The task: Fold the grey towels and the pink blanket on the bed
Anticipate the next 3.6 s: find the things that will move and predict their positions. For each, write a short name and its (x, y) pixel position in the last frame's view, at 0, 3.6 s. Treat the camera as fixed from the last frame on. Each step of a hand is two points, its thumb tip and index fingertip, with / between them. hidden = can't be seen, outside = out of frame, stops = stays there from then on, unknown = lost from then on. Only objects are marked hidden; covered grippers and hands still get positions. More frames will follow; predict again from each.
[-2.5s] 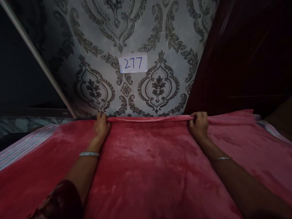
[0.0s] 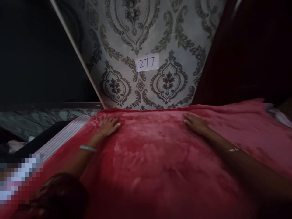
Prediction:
pink fleece blanket: (153, 158) (169, 177)
left hand: (119, 124)/(118, 118) (54, 160)/(59, 154)
right hand: (184, 122)/(182, 116) (217, 202)/(207, 185)

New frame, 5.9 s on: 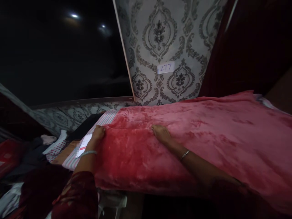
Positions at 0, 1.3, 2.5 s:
pink fleece blanket: (192, 143) (177, 141) (194, 143)
left hand: (104, 129)/(104, 131) (141, 127)/(141, 130) (129, 137)/(131, 137)
right hand: (152, 129)/(151, 131) (211, 128)/(209, 129) (219, 133)/(218, 135)

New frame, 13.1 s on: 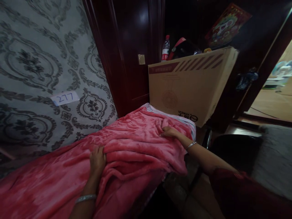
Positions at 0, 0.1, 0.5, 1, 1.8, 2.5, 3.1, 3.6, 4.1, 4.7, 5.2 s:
pink fleece blanket: (107, 161) (107, 162) (115, 156) (111, 160) (112, 159) (117, 148) (122, 146) (118, 149) (109, 157) (100, 174) (107, 163)
left hand: (103, 153)/(105, 148) (103, 152)/(104, 147) (101, 150)/(100, 146) (101, 150)/(101, 146) (101, 149)/(100, 144) (85, 129)/(83, 133) (101, 127)/(96, 125) (123, 170)/(123, 163) (117, 161)/(118, 162) (117, 183)/(121, 179) (103, 183)/(107, 180)

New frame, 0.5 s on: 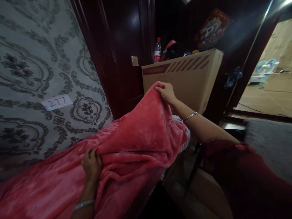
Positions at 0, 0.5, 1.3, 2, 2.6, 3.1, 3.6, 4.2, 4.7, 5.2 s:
pink fleece blanket: (112, 158) (108, 163) (109, 161) (114, 150) (119, 148) (115, 151) (106, 160) (98, 178) (104, 166) (104, 163)
left hand: (97, 154)/(97, 149) (97, 153)/(97, 149) (98, 152)/(96, 147) (80, 133)/(78, 137) (97, 130)/(92, 129) (121, 172)/(121, 165) (114, 163)/(115, 164) (115, 186)/(119, 181) (100, 187)/(105, 183) (112, 189)/(111, 183)
right hand: (155, 88)/(157, 90) (152, 107)/(156, 107) (165, 82)/(165, 83) (165, 84)/(166, 85) (155, 103)/(154, 97) (175, 120)/(178, 123) (171, 125)/(170, 124) (172, 116)/(171, 114) (177, 110)/(177, 109) (175, 121)/(176, 121)

